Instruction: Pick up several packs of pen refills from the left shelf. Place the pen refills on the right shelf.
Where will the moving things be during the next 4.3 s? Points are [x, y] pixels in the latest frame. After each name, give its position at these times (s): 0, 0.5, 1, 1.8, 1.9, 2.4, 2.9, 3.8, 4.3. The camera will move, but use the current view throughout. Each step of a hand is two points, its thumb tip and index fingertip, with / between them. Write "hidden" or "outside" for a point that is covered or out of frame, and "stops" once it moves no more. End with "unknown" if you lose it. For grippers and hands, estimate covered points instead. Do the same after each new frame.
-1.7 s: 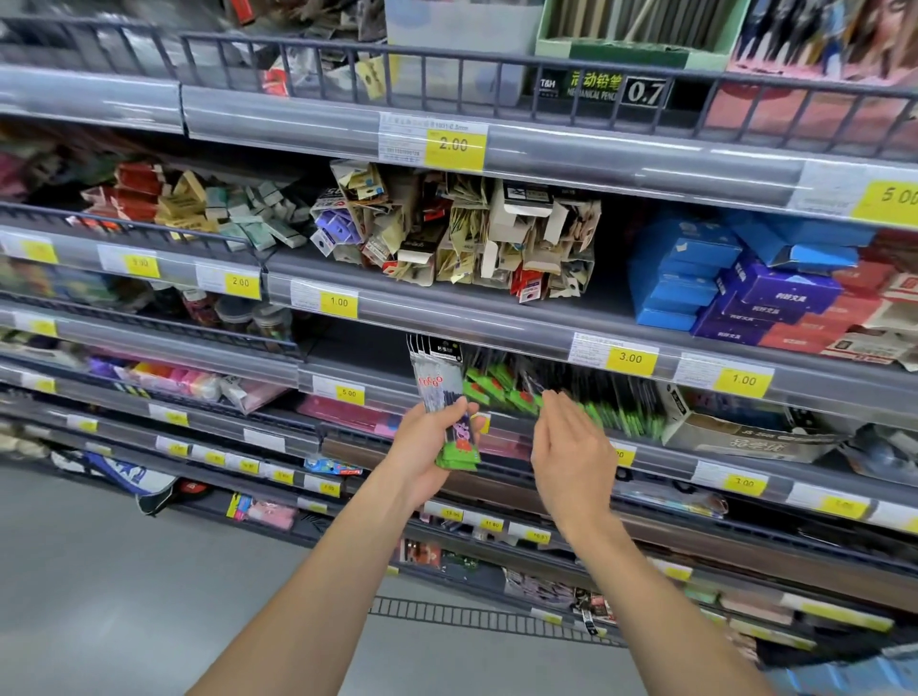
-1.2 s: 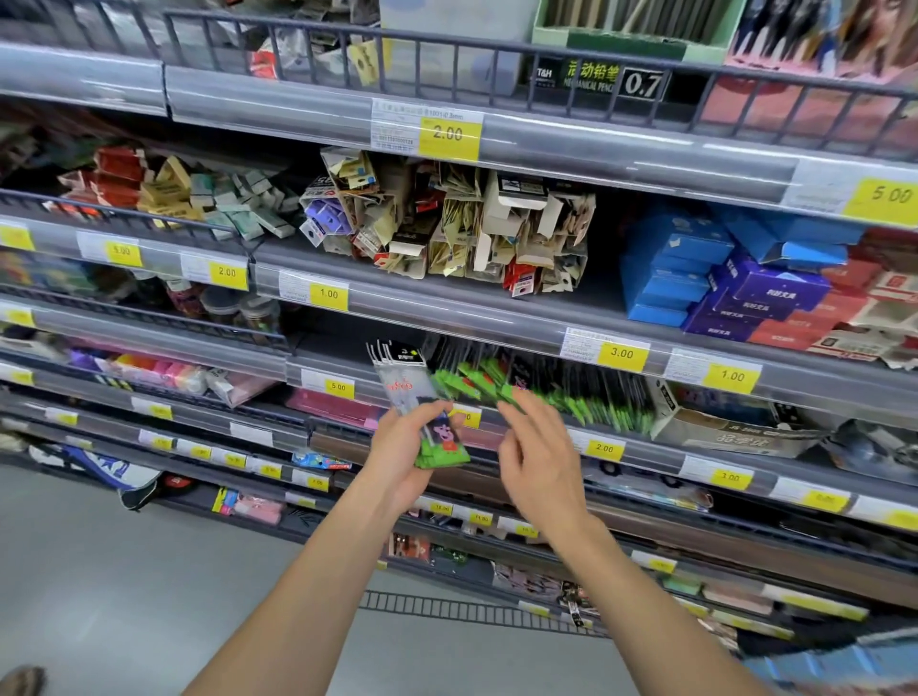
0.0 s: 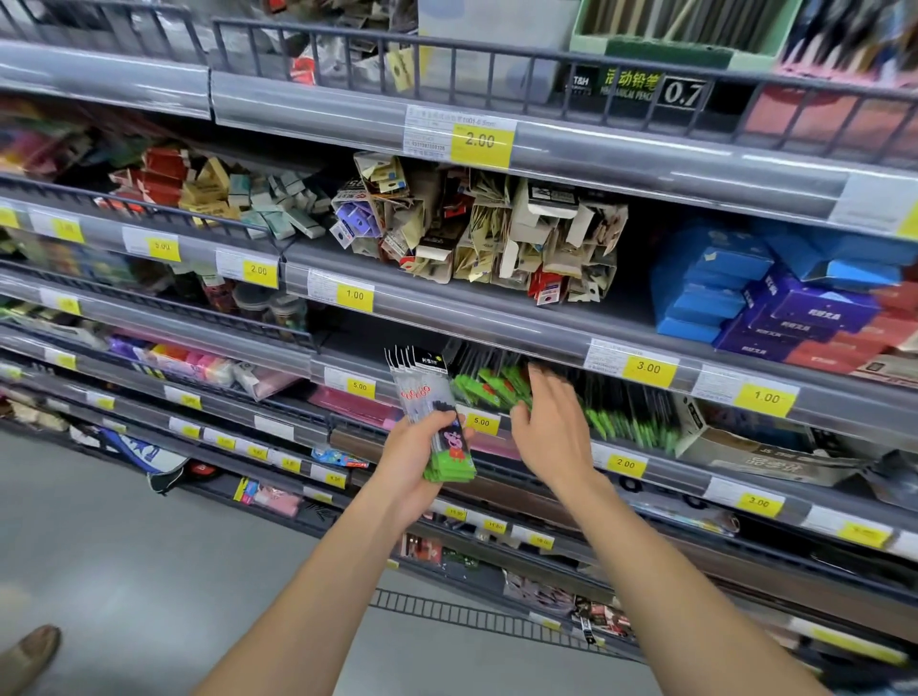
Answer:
bunch of green-edged pen refill packs: [433, 415] [437, 414] [450, 401] [426, 409] [440, 403] [514, 439] [915, 622] outside outside
left hand: [456, 418]/[457, 412] [462, 419]/[463, 412] [477, 392]/[488, 396] [449, 412]/[449, 405] [462, 404]/[464, 399] [539, 450]/[547, 453] outside outside outside
right hand: [524, 401]/[536, 366] [528, 409]/[530, 390] [504, 460]/[485, 427] [530, 415]/[531, 399] [526, 421]/[525, 404] [565, 516]/[547, 482] outside outside outside

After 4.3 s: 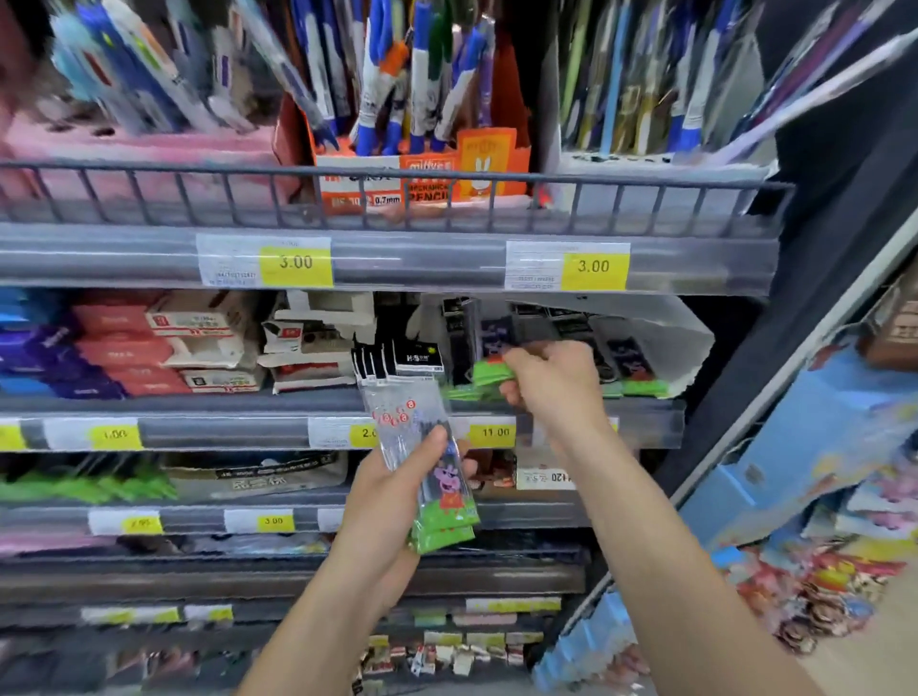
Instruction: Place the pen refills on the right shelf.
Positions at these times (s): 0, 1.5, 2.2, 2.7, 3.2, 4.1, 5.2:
bunch of green-edged pen refill packs: [420, 445] [462, 416] [438, 418] [459, 410] [493, 404] [438, 431] [545, 390]
left hand: [445, 432]/[454, 426] [473, 411]/[492, 412] [458, 414]/[466, 404] [483, 397]/[478, 397] [509, 418]/[519, 407] [467, 417]/[471, 421] [546, 401]/[550, 400]
right hand: [508, 354]/[503, 373] [510, 438]/[514, 397] [516, 358]/[531, 389] [523, 362]/[514, 360] [553, 441]/[552, 399] [573, 362]/[581, 375] [593, 424]/[595, 387]

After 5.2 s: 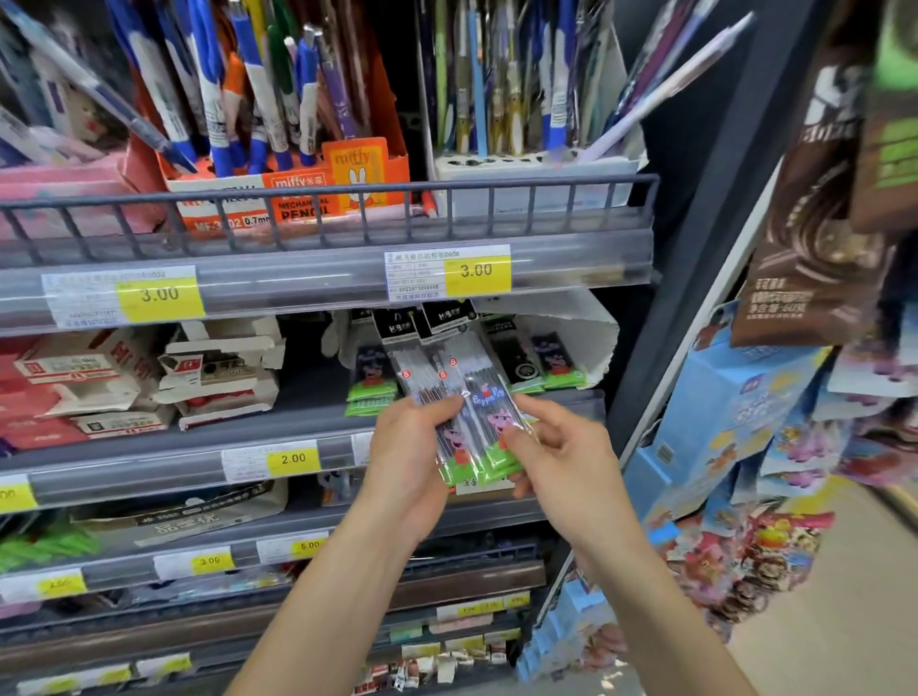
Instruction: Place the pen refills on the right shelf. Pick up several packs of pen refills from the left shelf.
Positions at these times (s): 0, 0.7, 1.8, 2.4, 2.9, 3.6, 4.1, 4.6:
bunch of green-edged pen refill packs: [456, 396] [427, 413] [519, 368] [477, 360] hidden hidden hidden hidden
left hand: [462, 406]/[471, 403] [444, 400]/[449, 393] [548, 379]/[546, 358] [377, 434]/[386, 410] outside outside outside outside
right hand: [508, 424]/[508, 387] [536, 356]/[536, 355] [582, 353]/[588, 344] [522, 406]/[513, 395] [3, 596]/outside outside outside outside

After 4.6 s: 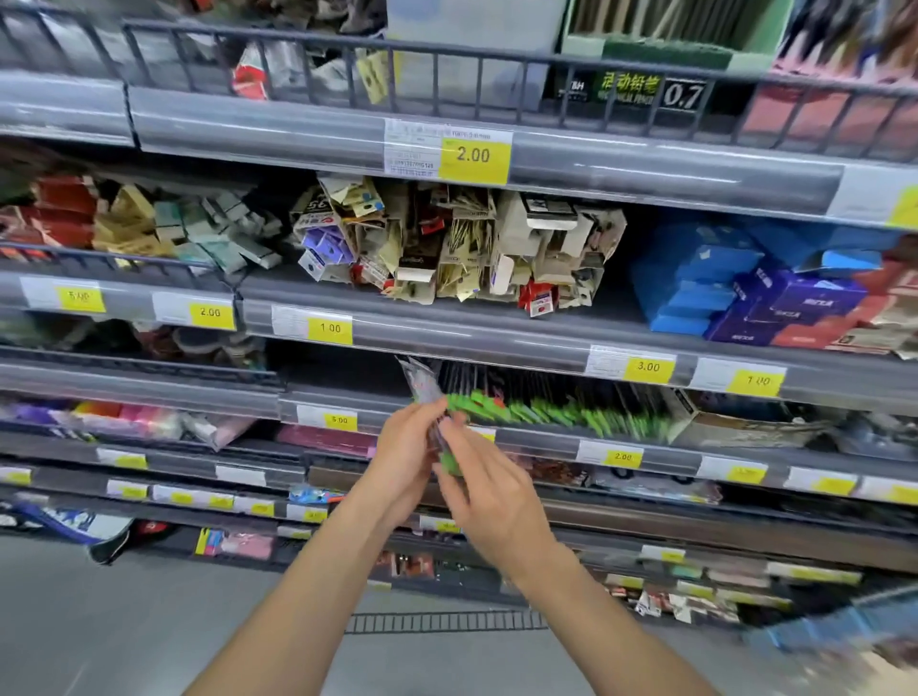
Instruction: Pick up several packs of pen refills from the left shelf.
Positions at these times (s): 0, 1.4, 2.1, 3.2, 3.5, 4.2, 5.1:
bunch of green-edged pen refill packs: [432, 413] [407, 427] [407, 447] [385, 459] [389, 455] [415, 444] [409, 446]
left hand: [445, 402]/[459, 413] [407, 405]/[439, 420] [405, 418]/[423, 429] [395, 435]/[399, 443] [400, 432]/[406, 440] [435, 427]/[437, 425] [426, 430]/[429, 431]
right hand: [446, 460]/[448, 423] [455, 465]/[445, 429] [493, 428]/[491, 396] [446, 423]/[460, 372] [464, 423]/[458, 397] [473, 435]/[466, 416] [466, 424]/[470, 405]

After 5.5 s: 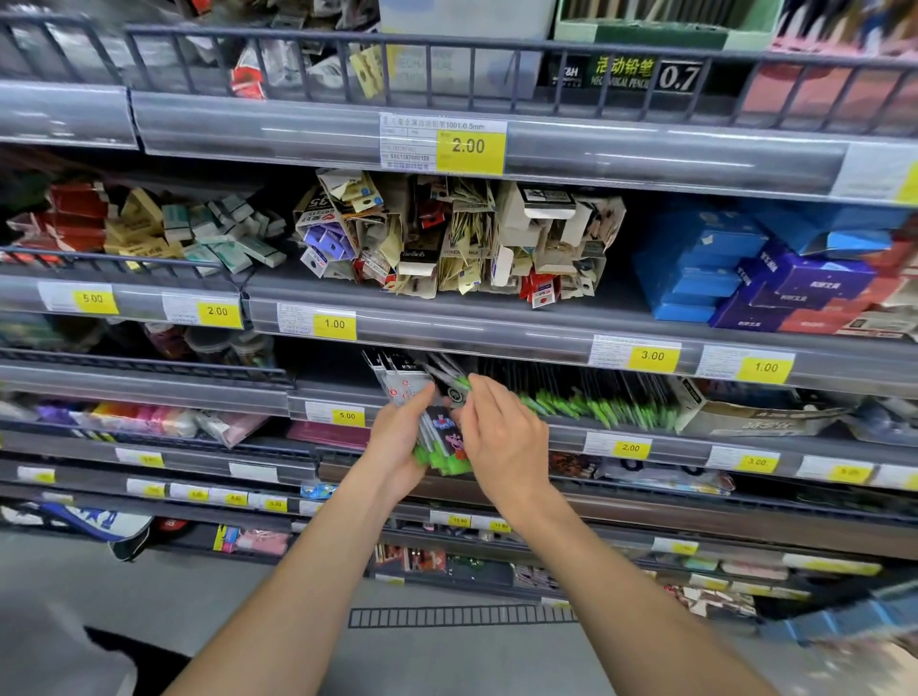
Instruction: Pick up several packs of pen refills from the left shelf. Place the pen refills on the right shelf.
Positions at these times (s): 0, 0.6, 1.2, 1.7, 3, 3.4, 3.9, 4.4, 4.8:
bunch of green-edged pen refill packs: [427, 416] [463, 435] [777, 542] outside outside outside outside outside outside
left hand: [435, 390]/[448, 396] [491, 426]/[493, 424] [831, 552]/[815, 541] outside outside outside outside outside outside
right hand: [475, 395]/[478, 381] [501, 452]/[491, 439] [818, 583]/[809, 573] outside outside outside outside outside outside

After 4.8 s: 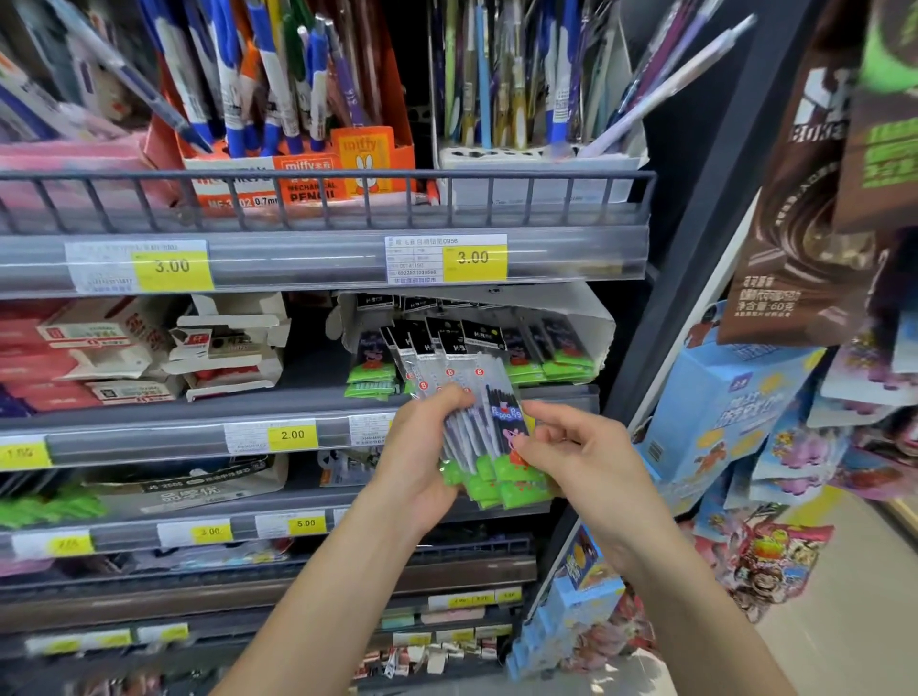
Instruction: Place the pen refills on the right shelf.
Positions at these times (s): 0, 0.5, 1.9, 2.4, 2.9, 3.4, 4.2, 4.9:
bunch of green-edged pen refill packs: [470, 412] [443, 399] [440, 399] [437, 391] [397, 400] [393, 406] [384, 388] [345, 400]
left hand: [478, 402]/[492, 402] [464, 384]/[470, 383] [445, 392]/[478, 391] [453, 378]/[456, 371] [424, 379]/[443, 378] [398, 385]/[425, 387] [400, 365]/[415, 378] [370, 379]/[381, 377]
right hand: [511, 435]/[519, 396] [543, 421]/[546, 385] [500, 382]/[497, 366] [499, 420]/[501, 384] [486, 354]/[504, 333] [457, 381]/[456, 358] [436, 429]/[441, 380] [431, 347]/[447, 345]

